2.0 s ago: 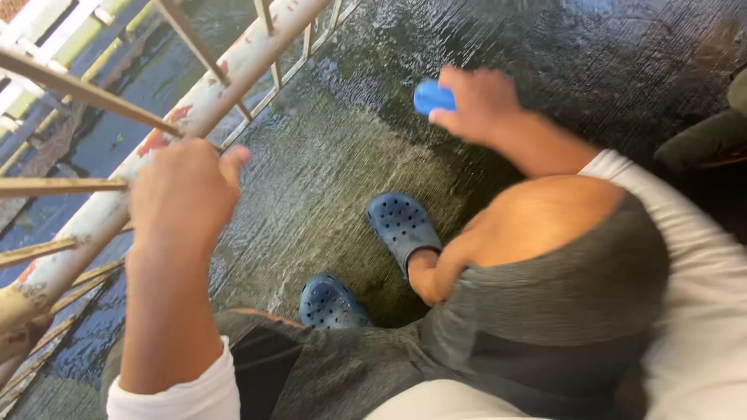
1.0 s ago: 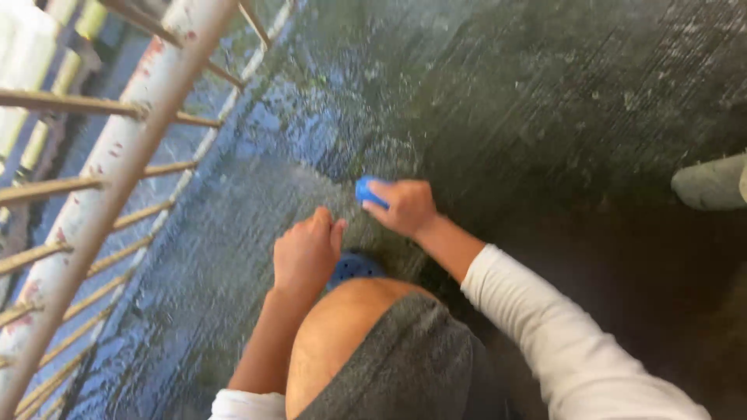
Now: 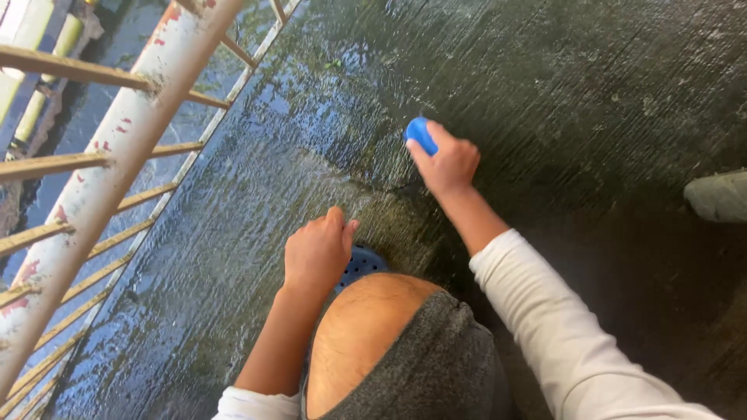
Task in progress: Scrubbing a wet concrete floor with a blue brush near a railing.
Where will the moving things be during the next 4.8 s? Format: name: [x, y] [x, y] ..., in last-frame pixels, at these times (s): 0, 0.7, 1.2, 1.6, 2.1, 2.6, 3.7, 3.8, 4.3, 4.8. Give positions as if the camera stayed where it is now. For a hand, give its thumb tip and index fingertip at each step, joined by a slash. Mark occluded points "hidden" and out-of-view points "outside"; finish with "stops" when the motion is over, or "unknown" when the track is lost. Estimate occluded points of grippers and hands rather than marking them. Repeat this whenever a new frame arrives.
blue scrub brush: [423, 138] [425, 159] [441, 156] [440, 152] [425, 159] [409, 144] [391, 145] [413, 110] [401, 126] [376, 149]
right hand: [408, 140]/[422, 125] [412, 167]/[422, 149] [427, 159]/[443, 144] [426, 154]/[443, 138] [413, 164]/[427, 153] [395, 154]/[409, 137] [382, 154]/[394, 138] [394, 127]/[408, 113] [388, 133]/[404, 114] [367, 161]/[378, 142]

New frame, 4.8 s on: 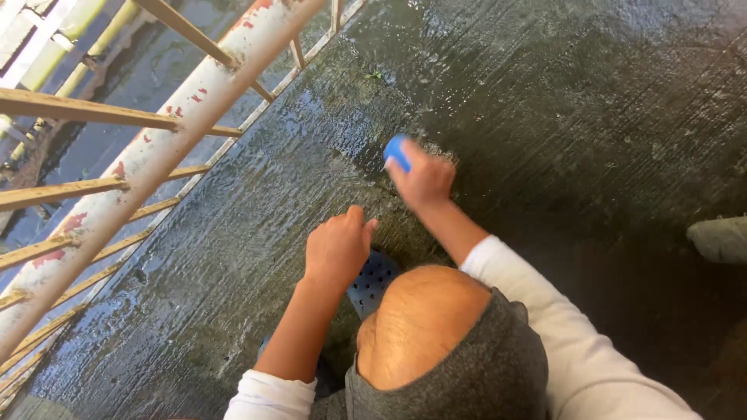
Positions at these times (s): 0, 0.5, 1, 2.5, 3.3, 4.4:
blue scrub brush: [398, 153] [394, 171] [346, 195] [322, 208] [414, 218] [372, 186]
left hand: [374, 223]/[356, 227] [373, 224]/[354, 229] [332, 221]/[316, 228] [282, 221]/[267, 231] [352, 226]/[335, 226] [346, 225]/[330, 228]
right hand: [387, 163]/[401, 146] [383, 180]/[391, 163] [338, 206]/[343, 187] [320, 221]/[316, 200] [409, 227]/[416, 209] [366, 201]/[368, 182]

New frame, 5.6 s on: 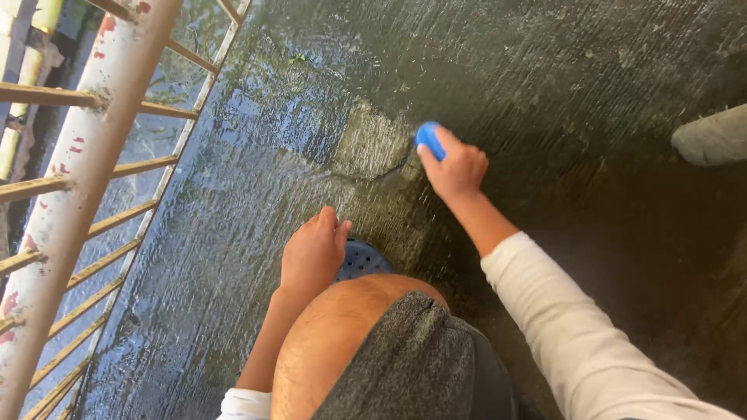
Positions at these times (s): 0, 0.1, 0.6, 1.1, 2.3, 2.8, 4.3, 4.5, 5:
blue scrub brush: [431, 141] [430, 130] [410, 134] [409, 131] [412, 175] [415, 175] [313, 200] [278, 192] [363, 200]
left hand: [347, 222]/[331, 227] [348, 221]/[331, 227] [352, 221]/[335, 225] [353, 220]/[334, 223] [346, 227]/[327, 231] [340, 227]/[324, 230] [305, 230]/[290, 236] stops
right hand: [418, 144]/[429, 126] [418, 139]/[431, 120] [399, 138]/[411, 120] [399, 136]/[411, 121] [401, 187]/[399, 170] [406, 187]/[406, 168] [311, 214]/[306, 194] [277, 207]/[270, 187] [358, 211]/[355, 190]

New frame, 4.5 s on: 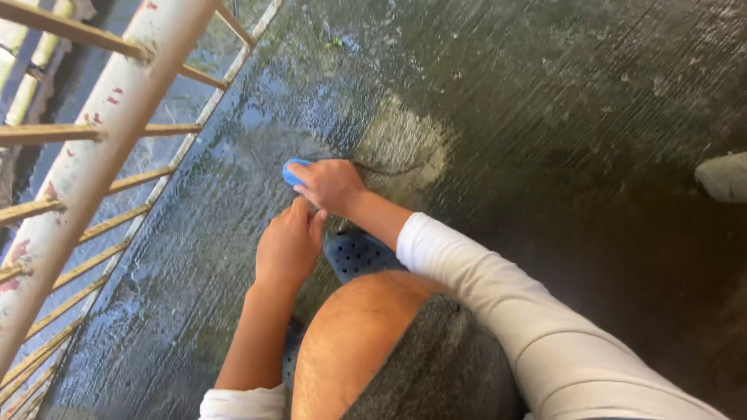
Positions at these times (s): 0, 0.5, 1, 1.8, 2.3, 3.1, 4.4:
blue scrub brush: [299, 174] [386, 194] [342, 185] [348, 184] [268, 107] [297, 131] [305, 118]
left hand: [322, 214]/[308, 218] [326, 217]/[311, 220] [313, 226]/[296, 232] [305, 234]/[292, 242] [299, 243]/[287, 251] [306, 240]/[296, 250] [300, 233]/[293, 244]
right hand: [295, 188]/[292, 167] [378, 204]/[379, 182] [341, 197]/[337, 172] [346, 194]/[338, 167] [262, 116]/[261, 84] [293, 144]/[289, 116] [301, 127]/[297, 100]

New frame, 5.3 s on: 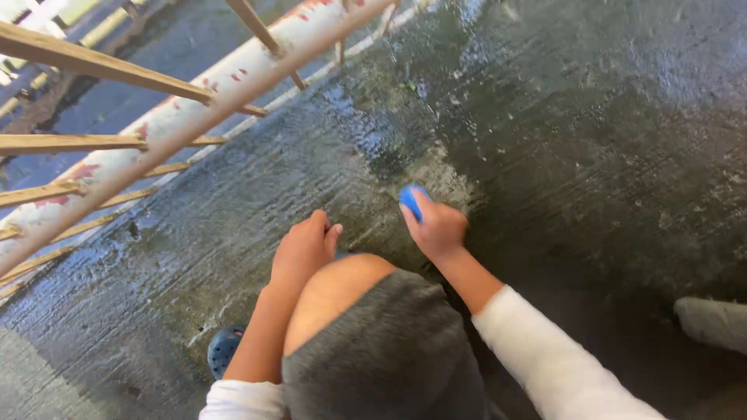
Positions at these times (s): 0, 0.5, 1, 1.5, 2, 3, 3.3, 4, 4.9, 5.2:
blue scrub brush: [413, 203] [385, 181] [359, 151] [408, 166] [384, 199] [408, 192] [518, 150] [388, 139] [460, 98] [434, 141]
left hand: [340, 231]/[324, 235] [345, 227]/[330, 229] [350, 219]/[335, 220] [350, 217]/[334, 219] [354, 220]/[337, 221] [389, 177]/[364, 162] [430, 122]/[412, 103] [411, 99]/[406, 77] stops
right hand: [405, 210]/[415, 191] [378, 188]/[385, 169] [349, 158]/[359, 142] [397, 167]/[409, 157] [387, 191]/[398, 180] [402, 200]/[404, 181] [518, 169]/[528, 133] [375, 147]/[399, 128] [446, 92]/[462, 90] [426, 136]/[446, 132]

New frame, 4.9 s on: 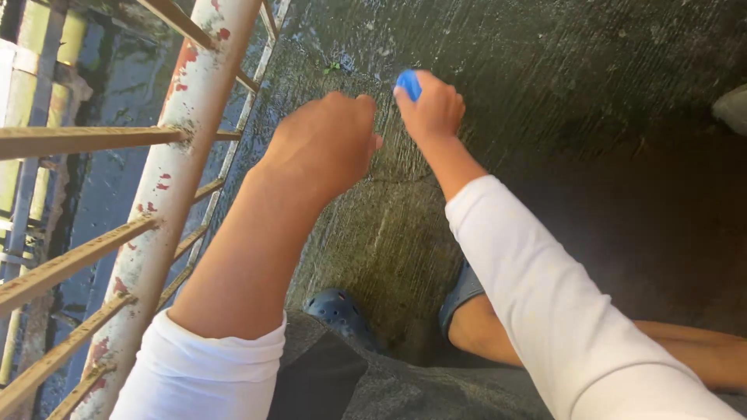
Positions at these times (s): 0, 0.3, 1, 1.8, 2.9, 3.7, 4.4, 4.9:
blue scrub brush: [410, 86] [417, 142] [406, 89] [421, 121] [459, 135] [427, 107] [426, 90] [376, 170]
left hand: [375, 146]/[355, 132] [372, 144]/[349, 131] [380, 146]/[359, 130] [380, 145]/[358, 131] [378, 141]/[357, 126] [384, 138]/[363, 121] stops
right hand: [394, 92]/[406, 77] [407, 143]/[422, 124] [397, 92]/[413, 77] [408, 123]/[423, 111] [445, 145]/[452, 121] [413, 117]/[420, 94] [411, 94]/[427, 89] [365, 177]/[369, 159]

